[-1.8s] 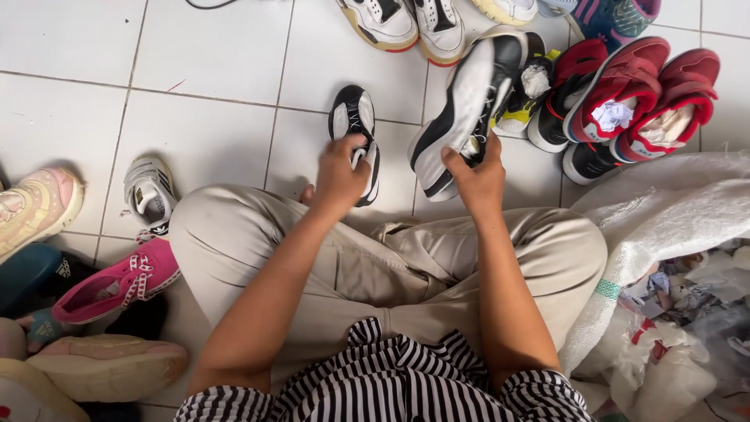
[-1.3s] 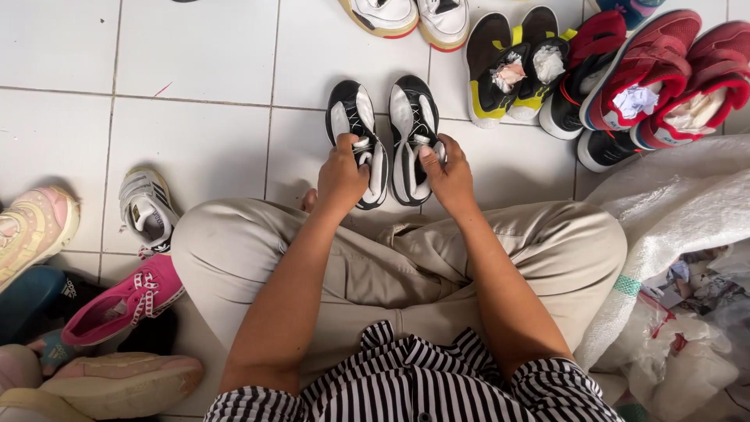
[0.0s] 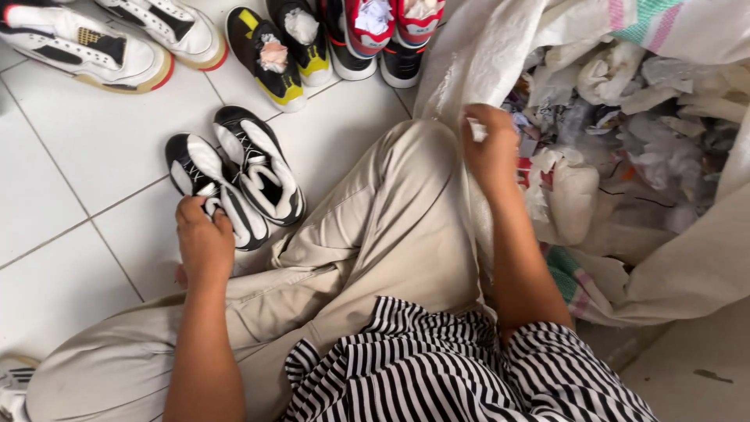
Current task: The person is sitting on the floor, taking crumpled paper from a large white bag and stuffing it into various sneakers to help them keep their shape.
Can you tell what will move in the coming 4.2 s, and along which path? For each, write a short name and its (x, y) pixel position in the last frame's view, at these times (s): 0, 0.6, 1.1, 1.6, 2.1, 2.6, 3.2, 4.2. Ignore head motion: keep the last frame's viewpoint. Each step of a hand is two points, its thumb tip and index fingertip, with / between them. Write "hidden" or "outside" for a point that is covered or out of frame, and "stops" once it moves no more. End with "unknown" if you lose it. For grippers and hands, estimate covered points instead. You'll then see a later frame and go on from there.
black and white sneaker: (214, 190) (213, 194) (195, 204) stops
crumpled white plastic bag: (574, 202) (584, 155) (319, 168) (328, 148) (578, 188) stops
red and white crumpled wrapper: (530, 173) (530, 173) (530, 173) (530, 173) (530, 173) (547, 200) (553, 156) (302, 181)
left hand: (217, 214)/(201, 200) (206, 223)/(193, 204) (197, 221)/(182, 207) (275, 230)/(267, 204) (268, 211)/(275, 198) (293, 207)/(305, 198) (274, 220)/(281, 211) (283, 227)/(276, 200)
right hand: (464, 125)/(463, 113) (567, 181)/(602, 162) (300, 190)/(321, 112) (331, 168)/(362, 114) (599, 180)/(644, 143) (484, 180)/(515, 148) (567, 137)/(554, 148) (300, 196)/(298, 194)

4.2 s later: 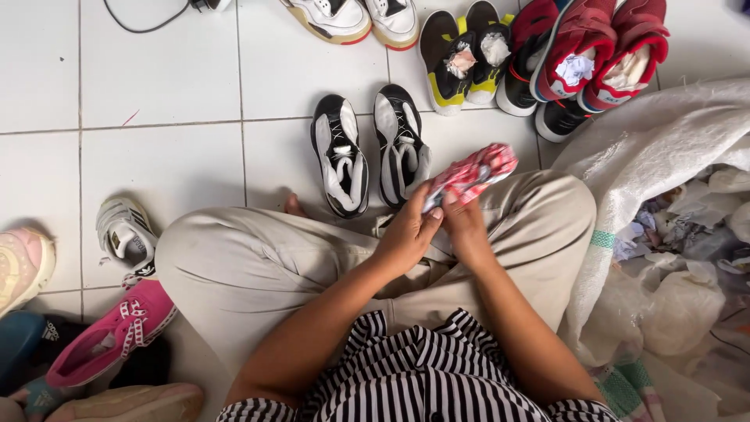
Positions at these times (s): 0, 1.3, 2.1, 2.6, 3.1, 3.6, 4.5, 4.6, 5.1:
red and white crumpled wrapper: (471, 176) (419, 180) (433, 175) (422, 178) (419, 171) (421, 169) (414, 169) (412, 168) hidden
left hand: (437, 207)/(435, 181) (399, 151)/(397, 145) (400, 148)/(397, 146) (404, 149)/(399, 146) (406, 149)/(401, 144) (412, 152)/(409, 148) (414, 171)/(404, 133) (409, 173)/(404, 136) (396, 163)/(407, 137)
right hand: (452, 188)/(446, 185) (428, 157)/(426, 159) (433, 182)/(443, 162) (420, 188)/(418, 170) (413, 190)/(422, 148) (415, 177)/(431, 140) (409, 183)/(431, 144) (413, 179)/(431, 144) (407, 174)/(421, 142)

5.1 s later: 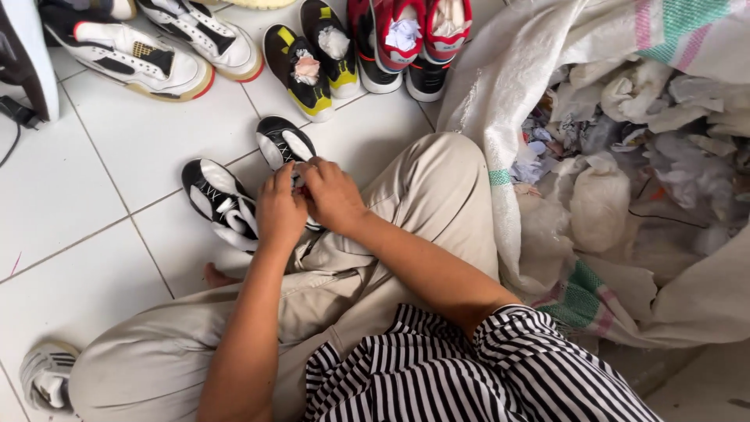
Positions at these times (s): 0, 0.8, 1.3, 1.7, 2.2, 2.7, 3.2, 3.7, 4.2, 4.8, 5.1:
black and white sneaker: (293, 162) (288, 178) (291, 171) (287, 173) (287, 173) (288, 175) (283, 171) (290, 178) stops
black and white sneaker: (225, 205) (225, 205) (225, 205) (225, 205) (225, 205) (225, 205) (225, 205) (225, 205) (225, 205) (243, 216) (239, 216)
left hand: (292, 192)/(289, 164) (293, 178)/(282, 179) (307, 196)/(295, 167) (291, 191)/(277, 162) (300, 193)/(280, 163) (287, 174)/(283, 176) (282, 188)/(277, 186) (276, 185)/(268, 179) (289, 192)/(270, 176) (252, 216)/(239, 194) (234, 229)/(209, 218)
right hand: (306, 199)/(302, 165) (303, 191)/(304, 171) (311, 170)/(304, 163) (304, 171)/(298, 164) (303, 178)/(318, 165) (319, 213)/(279, 165) (285, 194)/(288, 169) (437, 138)/(439, 118) (514, 152)/(522, 140) (512, 109)/(532, 92) (511, 81)/(535, 59)

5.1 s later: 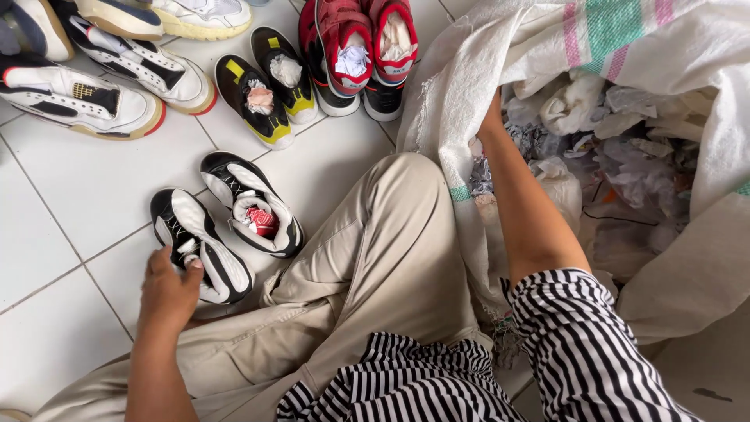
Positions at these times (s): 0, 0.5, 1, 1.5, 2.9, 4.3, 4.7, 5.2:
black and white sneaker: (200, 245) (199, 244) (197, 237) (194, 239) (196, 252) (192, 245) (197, 246) (187, 238)
clear crumpled plastic: hidden hidden (408, 150) (174, 243) (178, 275) hidden hidden hidden
left hand: (192, 261)/(164, 251) (199, 271)/(170, 251) (197, 251)/(179, 235) (200, 251)/(187, 249) (183, 245)/(184, 239) (195, 254)/(188, 243) (210, 260)/(185, 243) (198, 257)/(176, 236)
right hand: (463, 91)/(484, 69) (486, 121)/(515, 95) (423, 191)/(430, 150) (205, 280)/(196, 266) (199, 284)/(172, 260) (204, 247)/(200, 227) (216, 247)/(200, 225) (194, 229)/(189, 227)

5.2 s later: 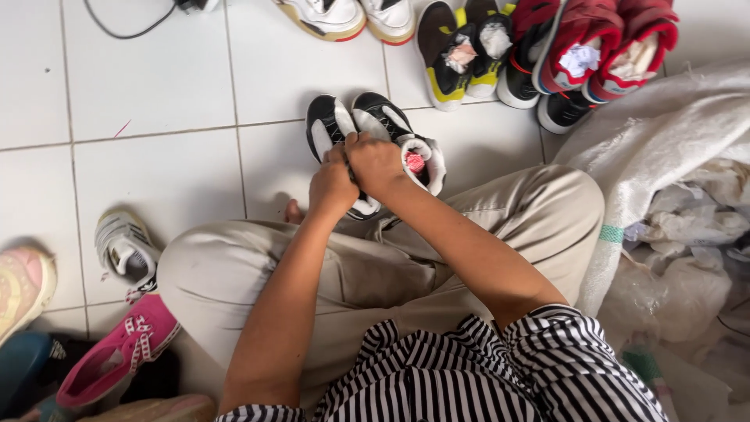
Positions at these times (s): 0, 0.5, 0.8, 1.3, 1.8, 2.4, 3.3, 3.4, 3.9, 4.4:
crumpled grey printed paper: hidden hidden hidden hidden hidden outside (385, 219) (388, 221) (373, 167) (359, 180)
left hand: (349, 177)/(338, 148) (348, 182)/(333, 155) (335, 174)/(326, 149) (446, 161)/(471, 126) (565, 198)/(595, 179) (472, 208)/(494, 191) (387, 221)/(385, 193) (391, 228)/(385, 193) (352, 186)/(338, 158) (351, 194)/(336, 171)
right hand: (357, 150)/(356, 147) (355, 151)/(348, 155) (374, 194)/(379, 168) outside outside (743, 244)/outside (388, 240)/(381, 196) (384, 248)/(384, 200) (383, 166)/(381, 142) (363, 202)/(356, 182)

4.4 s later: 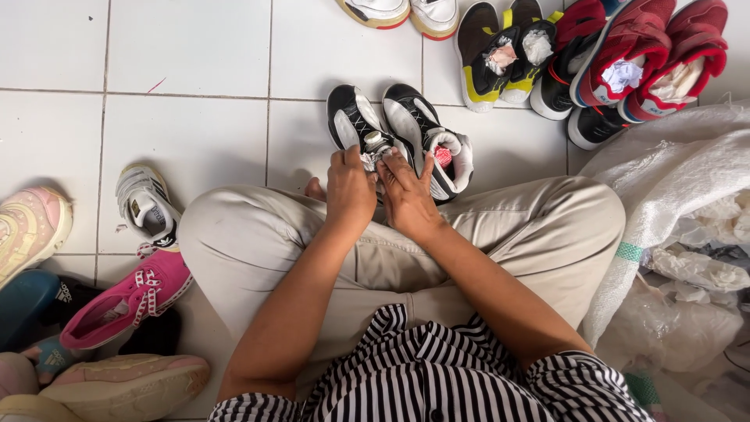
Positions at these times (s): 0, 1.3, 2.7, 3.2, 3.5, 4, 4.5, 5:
black and white sneaker: (364, 141) (364, 144) (376, 150) (381, 150) (380, 151) (379, 151) (373, 142) (370, 139)
crumpled grey printed paper: (382, 161) hidden (397, 160) (397, 160) (397, 160) hidden hidden hidden
pale lavender paper ball: (649, 256) (649, 256) (649, 256) (649, 256) (649, 256) (645, 256) (490, 183) hidden
left hand: (371, 175)/(359, 150) (381, 194)/(375, 166) (393, 200)/(387, 178) (396, 185)/(386, 171) (394, 182)/(388, 168) (393, 183)/(387, 170) (409, 180)/(401, 169) (434, 194)/(437, 163)
right hand: (383, 184)/(379, 162) (386, 179)/(387, 180) (698, 211)/(705, 201) (655, 271)/(740, 257) (704, 267)/outside (649, 259)/(662, 250) (508, 186)/(511, 164) (460, 198)/(449, 184)

